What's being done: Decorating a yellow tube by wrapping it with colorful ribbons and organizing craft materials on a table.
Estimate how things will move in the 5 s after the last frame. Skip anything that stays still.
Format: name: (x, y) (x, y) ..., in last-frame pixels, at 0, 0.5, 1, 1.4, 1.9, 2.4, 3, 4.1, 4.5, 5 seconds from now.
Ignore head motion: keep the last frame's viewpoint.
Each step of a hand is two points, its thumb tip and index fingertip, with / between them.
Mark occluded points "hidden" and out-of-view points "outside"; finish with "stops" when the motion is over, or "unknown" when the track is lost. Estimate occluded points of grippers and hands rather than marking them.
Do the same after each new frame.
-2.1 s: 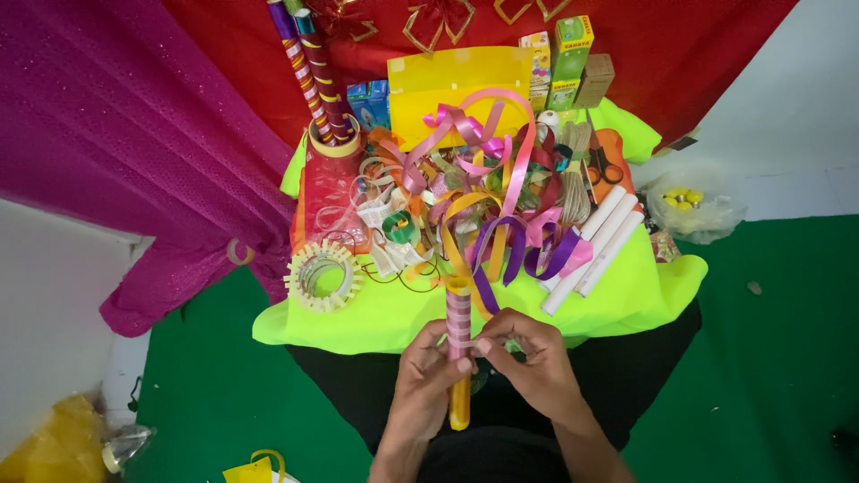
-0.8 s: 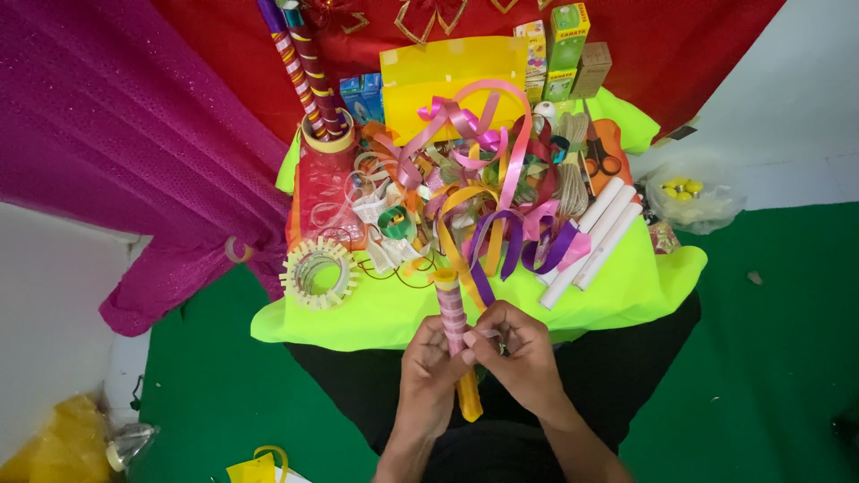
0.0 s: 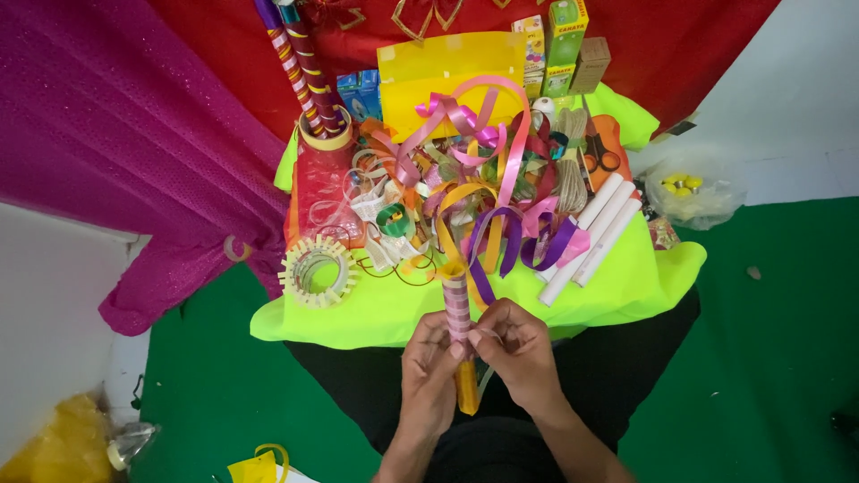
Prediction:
left hand: (463, 346)/(463, 318) (449, 341)/(459, 316) (471, 357)/(461, 325) (466, 348)/(451, 315) (469, 350)/(459, 317) (473, 357)/(467, 325) (462, 348)/(464, 328) (471, 360)/(467, 331) (474, 362)/(475, 330) (482, 362)/(472, 325)

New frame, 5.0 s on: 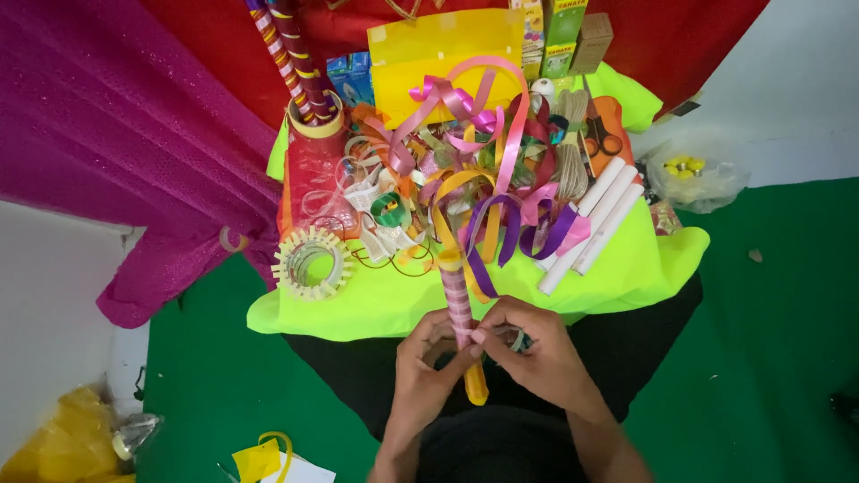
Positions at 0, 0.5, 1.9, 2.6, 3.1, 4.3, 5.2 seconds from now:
yellow tube with pink striped wrapping: (462, 327) (462, 330) (454, 336) (458, 344) (456, 337) (456, 355) (452, 342)
left hand: (480, 353)/(470, 316) (479, 361)/(466, 314) (456, 343)/(449, 309) (456, 348)/(452, 324) (460, 350)/(445, 313) (460, 367)/(446, 337) (471, 356)/(452, 321)

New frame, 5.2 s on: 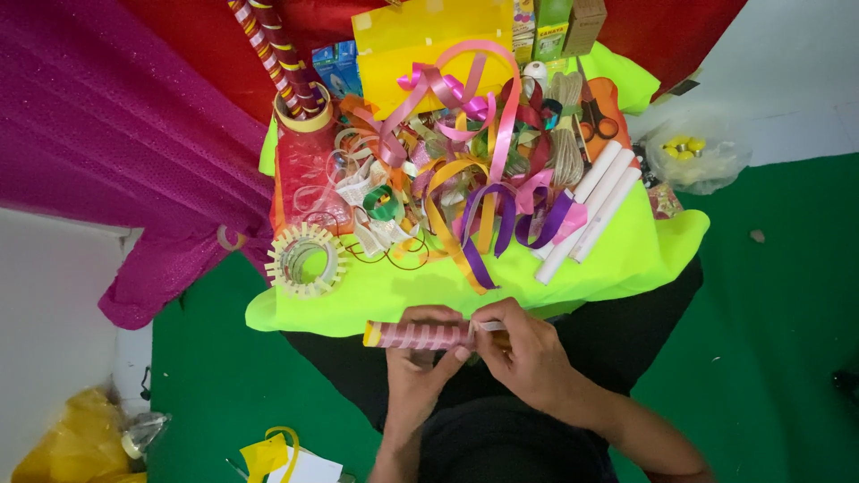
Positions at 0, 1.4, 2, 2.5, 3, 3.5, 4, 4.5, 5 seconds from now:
yellow tube with pink striped wrapping: (448, 335) (450, 358) (444, 342) (444, 348) (443, 348) (442, 354) (437, 347) (435, 362) (437, 363)
thin pale ribbon: (479, 329) (478, 342) (470, 335) (471, 345) (473, 342) (470, 344) hidden hidden hidden
left hand: (468, 349)/(448, 314) (462, 374)/(446, 359) (468, 356)/(446, 318) (464, 364)/(446, 332) (463, 367)/(439, 336) (465, 371)/(440, 340) (470, 357)/(451, 331) (470, 369)/(440, 344) (470, 365)/(440, 346)
right hand: (477, 331)/(481, 318) (485, 332)/(483, 326) (474, 328)/(477, 320) (482, 340)/(479, 333) (484, 344)/(481, 338) (481, 350)/(480, 341) (476, 358)/(477, 340) (477, 366)/(474, 352) (482, 362)/(478, 349)

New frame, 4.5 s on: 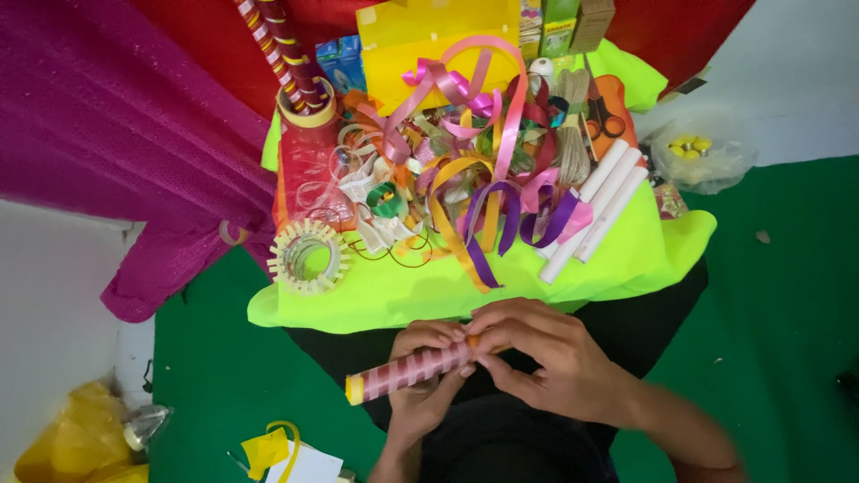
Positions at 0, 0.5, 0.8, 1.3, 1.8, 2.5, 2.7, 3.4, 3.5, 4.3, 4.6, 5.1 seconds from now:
yellow tube with pink striped wrapping: (439, 360) (441, 361) (436, 358) (436, 355) (439, 356) (431, 333) (428, 334) (386, 342) (362, 348) (343, 336) (341, 334) (357, 329)
small piece of masking tape: hidden hidden hidden hidden hidden hidden hidden hidden hidden (345, 264) (345, 269) (382, 315)
left hand: (473, 367)/(444, 342) (473, 364)/(444, 344) (478, 364)/(452, 336) (476, 364)/(449, 337) (476, 364)/(451, 340) (464, 346)/(435, 308) (463, 347)/(431, 305) (413, 352)/(386, 319) (388, 356)/(361, 327) (368, 342)/(343, 320) (365, 339)/(342, 316) (378, 342)/(358, 312)
right hand: (481, 365)/(479, 350) (486, 361)/(482, 347) (482, 367)/(480, 351) (484, 369)/(483, 356) (487, 361)/(485, 350) (472, 342)/(467, 318) (467, 343)/(464, 317) (435, 294)/(430, 292) (398, 289)/(392, 286) (346, 268)/(350, 271) (350, 271)/(348, 272) (391, 311)/(389, 311)

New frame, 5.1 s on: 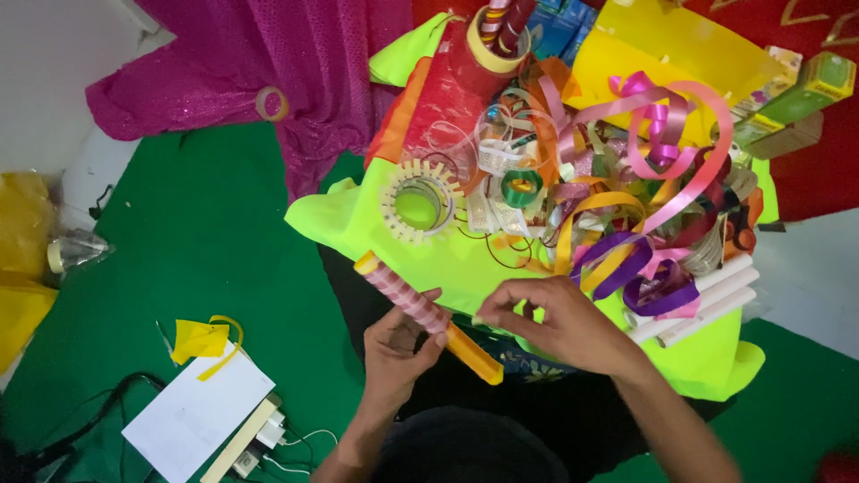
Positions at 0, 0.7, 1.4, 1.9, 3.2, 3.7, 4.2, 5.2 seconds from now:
yellow tube with pink striped wrapping: (428, 315) (480, 343) (485, 345) (492, 346) (485, 351) (485, 344) (486, 339) (535, 354)
small piece of masking tape: (476, 321) (506, 371) (511, 371) (515, 371) (518, 374) (517, 370) hidden hidden
left hand: (445, 340)/(437, 298) (493, 372)/(491, 320) (497, 374)/(496, 322) (499, 375)/(501, 325) (508, 382)/(503, 326) (510, 377)/(497, 322) (521, 375)/(510, 324) (546, 391)/(549, 337)
right hand: (491, 322)/(484, 319) (523, 376)/(528, 373) (515, 378)/(533, 373) (523, 377)/(539, 372) (523, 401)/(517, 375) (515, 394)/(511, 345) (508, 387)/(519, 349) (535, 411)/(544, 387)

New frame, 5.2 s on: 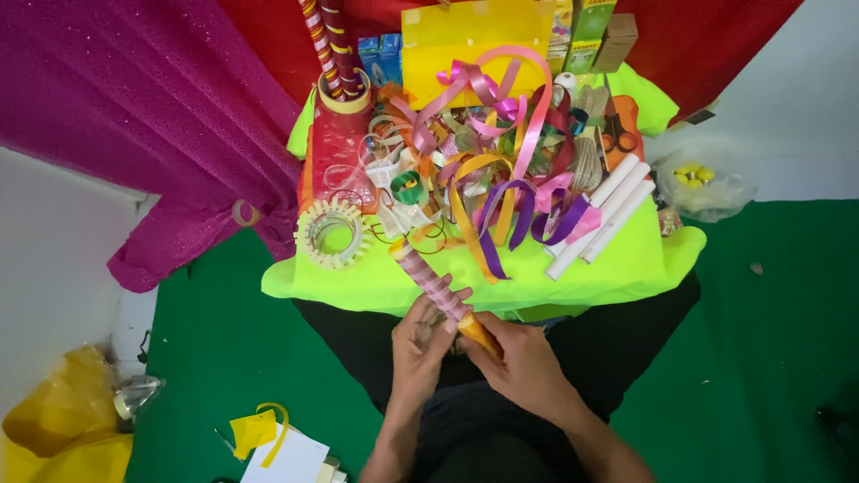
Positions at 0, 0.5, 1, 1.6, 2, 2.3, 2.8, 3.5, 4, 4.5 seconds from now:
yellow tube with pink striped wrapping: (446, 299) (445, 303) (450, 292) (449, 277) (447, 273) (451, 269) (448, 276) (440, 278) (426, 286) (425, 287)
left hand: (457, 323)/(451, 282) (460, 330)/(452, 284) (465, 314)/(456, 272) (442, 290)/(449, 268) (449, 289)/(443, 266) (442, 280)/(453, 264) (433, 274)/(449, 264) (435, 283)/(441, 265) (423, 289)/(426, 271) (422, 291)/(427, 272)
right hand: (465, 346)/(469, 324) (467, 346)/(455, 333) (471, 298)/(458, 322) (483, 314)/(469, 310) (477, 310)/(463, 296) (468, 315)/(460, 299) (457, 324)/(449, 307) (458, 329)/(451, 311) (455, 343)/(447, 322) (453, 346)/(445, 325)

